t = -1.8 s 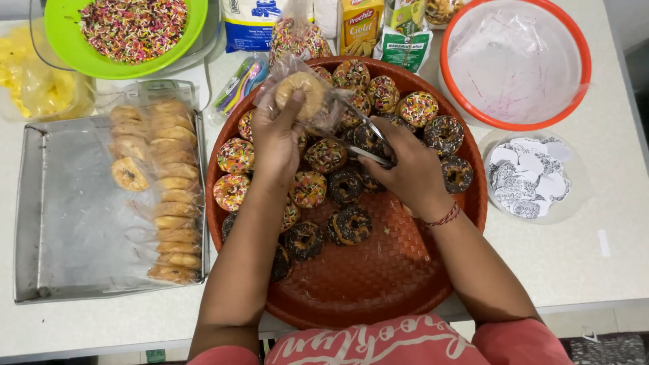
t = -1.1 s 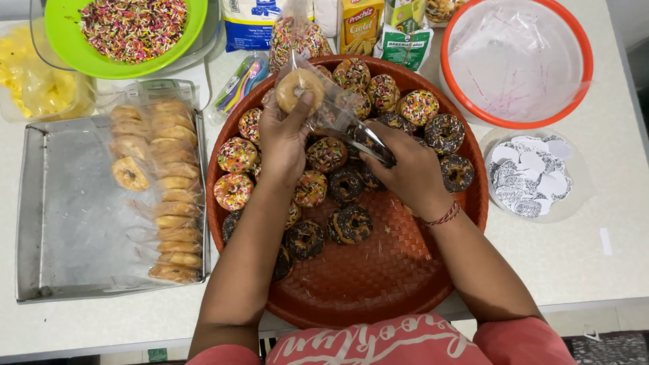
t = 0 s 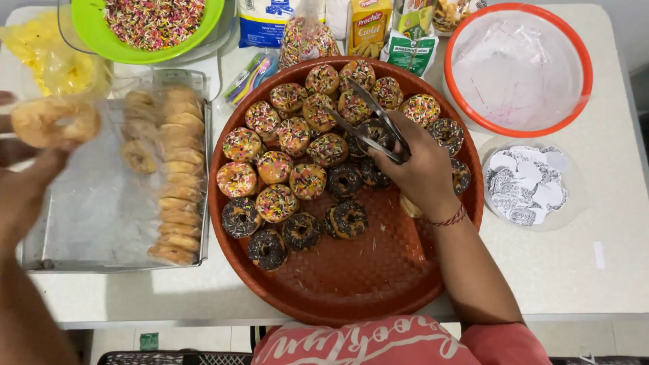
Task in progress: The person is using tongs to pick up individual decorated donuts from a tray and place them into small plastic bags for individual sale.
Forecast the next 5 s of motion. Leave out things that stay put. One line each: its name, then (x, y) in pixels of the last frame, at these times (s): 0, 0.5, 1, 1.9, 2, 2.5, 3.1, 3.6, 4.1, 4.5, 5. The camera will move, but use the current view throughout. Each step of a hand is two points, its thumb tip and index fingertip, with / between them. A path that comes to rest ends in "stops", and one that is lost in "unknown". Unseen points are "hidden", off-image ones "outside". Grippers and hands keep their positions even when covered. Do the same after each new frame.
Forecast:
metal tongs: (373, 126) (376, 131) (374, 127) (374, 128) (373, 129) (378, 136) (382, 146) (382, 146) (382, 146) (375, 133) (372, 131)
plain donut in a clear bag: (56, 122) (143, 168) (140, 177) (143, 157) stops
small clear plastic bag: hidden hidden hidden hidden hidden hidden hidden (496, 66) (364, 147) (342, 134) (326, 127)
left hand: (69, 139)/(15, 100) (112, 165)/(145, 165) (121, 188)/(75, 140) (152, 176)/(131, 152) (140, 178)/(129, 156) (28, 155)/(25, 156) (244, 177)/(235, 162) (256, 178)/(246, 152) (356, 150)/(353, 146) (325, 128)/(328, 134) (312, 119)/(318, 126)
right hand: (373, 152)/(387, 115) (371, 156)/(384, 117) (369, 154)/(384, 116) (369, 157)/(387, 115) (369, 156)/(388, 116) (375, 153)/(402, 112) (482, 107)/(486, 89) (520, 56)/(506, 55) (392, 131)/(389, 125) (366, 159)/(384, 117) (375, 158)/(390, 112)

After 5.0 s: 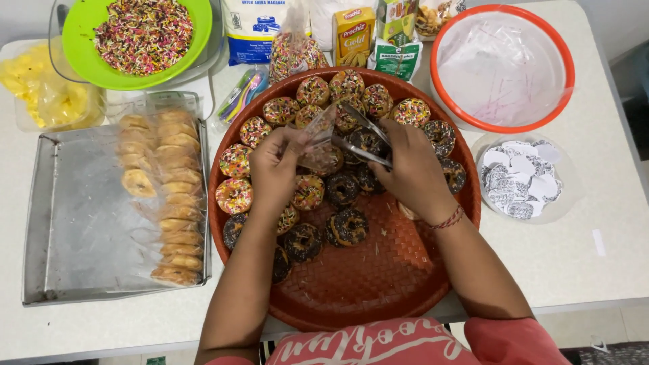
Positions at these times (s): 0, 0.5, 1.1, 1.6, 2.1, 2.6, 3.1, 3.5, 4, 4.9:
metal tongs: (365, 140) (378, 148) (370, 164) (356, 172) (362, 139) (328, 172) (463, 199) (454, 227) (455, 227) (350, 156)
plain ring donut: (407, 210) (407, 210) (407, 210) (407, 210) (407, 210) (407, 210) (407, 210) (407, 210) (409, 201) (295, 151)
small clear plastic bag: (319, 140) (327, 176) (324, 182) (344, 182) (352, 133) (308, 164) (266, 151) (265, 152) (265, 152) (245, 130)
left hand: (305, 133)/(312, 140) (325, 165)/(318, 168) (329, 167)/(323, 169) (347, 192)/(342, 179) (290, 172)/(292, 100) (290, 137)/(284, 139) (228, 130)/(243, 134) (233, 128)/(245, 133) (231, 129)/(246, 132) (196, 112)/(209, 104)
right hand: (370, 166)/(381, 120) (386, 163)/(381, 143) (383, 174)/(372, 155) (362, 173)/(363, 169) (367, 167)/(370, 133) (335, 188)/(325, 160) (463, 229)/(491, 197) (454, 259)/(482, 228) (455, 255)/(482, 229) (366, 178)/(365, 136)

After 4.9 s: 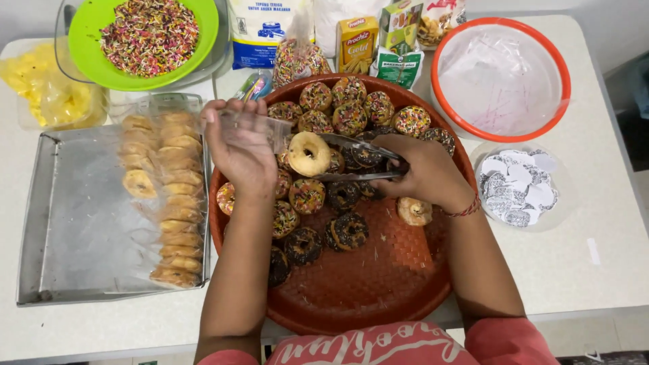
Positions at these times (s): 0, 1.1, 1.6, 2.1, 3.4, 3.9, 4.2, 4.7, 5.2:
metal tongs: (357, 160) (349, 153) (358, 142) (357, 144) (361, 140) (364, 140) (366, 131) stops
plain ring donut: (308, 154) (302, 140) (312, 118) (307, 121) (303, 107) (305, 109) (214, 106) (57, 195) (149, 179)
small clear plastic bag: (253, 132) (282, 133) (293, 117) (296, 119) (316, 114) (321, 115) (230, 104) (64, 194) (156, 182)
left hand: (207, 113)/(219, 106) (270, 115)/(258, 90) (295, 116)/(269, 92) (305, 114)/(293, 92) (304, 110)/(291, 94) (317, 120)/(298, 103) (233, 113)/(210, 92) (51, 214)/(43, 185) (120, 194)/(141, 176)
right hand: (371, 183)/(371, 141) (359, 173)/(363, 136) (358, 162)/(370, 126) (359, 164)/(369, 129) (360, 159)/(373, 125) (360, 158)/(373, 123) (365, 158)/(382, 118) (366, 161)/(385, 122) (364, 161)/(383, 123)

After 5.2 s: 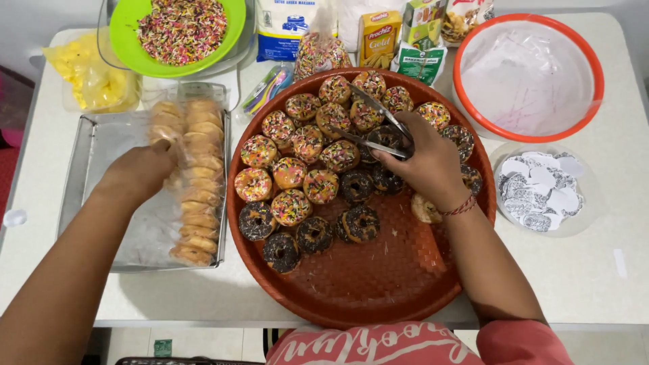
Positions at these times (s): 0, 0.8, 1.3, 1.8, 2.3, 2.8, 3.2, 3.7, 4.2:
metal tongs: (375, 124) (387, 139) (400, 142) (400, 142) (400, 142) (381, 133) (381, 137) (443, 124) (407, 158)
plain ring donut: (170, 162) (166, 169) (162, 176) stops
small clear plastic bag: (176, 165) (172, 172) (168, 179) stops
small clear plastic bag: hidden hidden hidden (477, 97) (377, 157) (347, 142) (347, 133) (344, 124) (361, 150)
left hand: (143, 175)/(164, 160) (225, 153)/(216, 155) (317, 195)/(310, 205) (326, 168)/(312, 159) (361, 145)/(351, 119) (324, 122)/(329, 143) (325, 126)/(328, 128) (328, 125)/(320, 131) (350, 142)/(349, 140)
right hand: (375, 152)/(396, 116) (383, 171)/(411, 127) (482, 109)/(487, 96) (495, 81)/(479, 82) (385, 155)/(380, 141) (374, 165)/(384, 127) (386, 174)/(395, 116) (441, 152)/(453, 126) (416, 175)/(418, 157)

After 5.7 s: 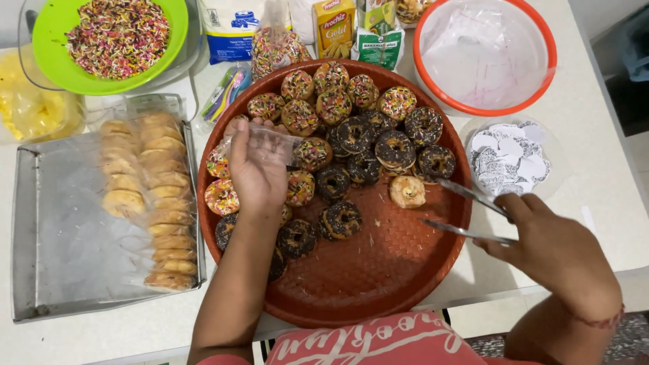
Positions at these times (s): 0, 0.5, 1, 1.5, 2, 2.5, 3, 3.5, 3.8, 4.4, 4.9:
metal tongs: (472, 212) (447, 217) (451, 208) (342, 148) (339, 143) (336, 137) (341, 124) (342, 123) (342, 124) stops
pale mottled donut: (408, 192) (408, 192) (392, 189) (293, 141) (288, 132) (287, 121) (292, 103) (280, 99) (282, 101) (278, 98) (191, 177)
small clear plastic bag: (266, 145) (267, 145) (266, 147) (231, 126) (248, 126) (269, 118) (273, 101) (275, 101) (280, 104) (292, 105) (204, 186)
left hand: (245, 124)/(245, 125) (244, 125)/(244, 125) (242, 122)/(245, 122) (203, 105)/(195, 103) (236, 105)/(223, 100) (263, 104)/(220, 76) (288, 112)/(248, 85) (286, 111)/(253, 86) (259, 100)/(262, 91) (284, 104)/(277, 96) (201, 193)/(177, 168)
right hand: (478, 242)/(501, 213) (451, 237)/(469, 213) (462, 238)/(478, 215) (360, 165)/(361, 135) (352, 162)/(354, 128) (342, 157)/(350, 124) (347, 147)/(359, 117) (347, 142)/(360, 117) (347, 144)/(359, 118) (347, 144)/(358, 117) (348, 150)/(363, 107)

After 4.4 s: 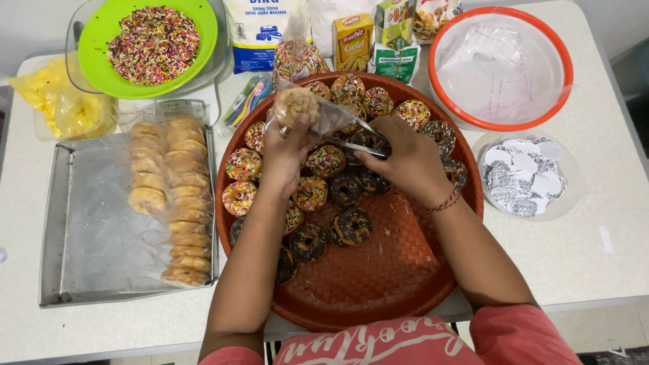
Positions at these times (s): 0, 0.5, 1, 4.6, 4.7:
metal tongs: (357, 136) (360, 133) (361, 136) (373, 139) (373, 139)
pale mottled donut: (296, 106) (212, 176) (71, 235) (176, 206) (176, 206)
small clear plastic bag: (309, 113) (224, 184) (76, 236) (180, 212) (180, 212)
left hand: (301, 111)/(296, 104) (222, 191)/(200, 166) (68, 252)/(55, 234) (70, 303)/(62, 284) (140, 288)/(133, 271)
right hand: (360, 151)/(371, 126) (361, 158)/(377, 117) (366, 144)/(379, 115) (459, 79)/(471, 70) (460, 96)/(477, 73)

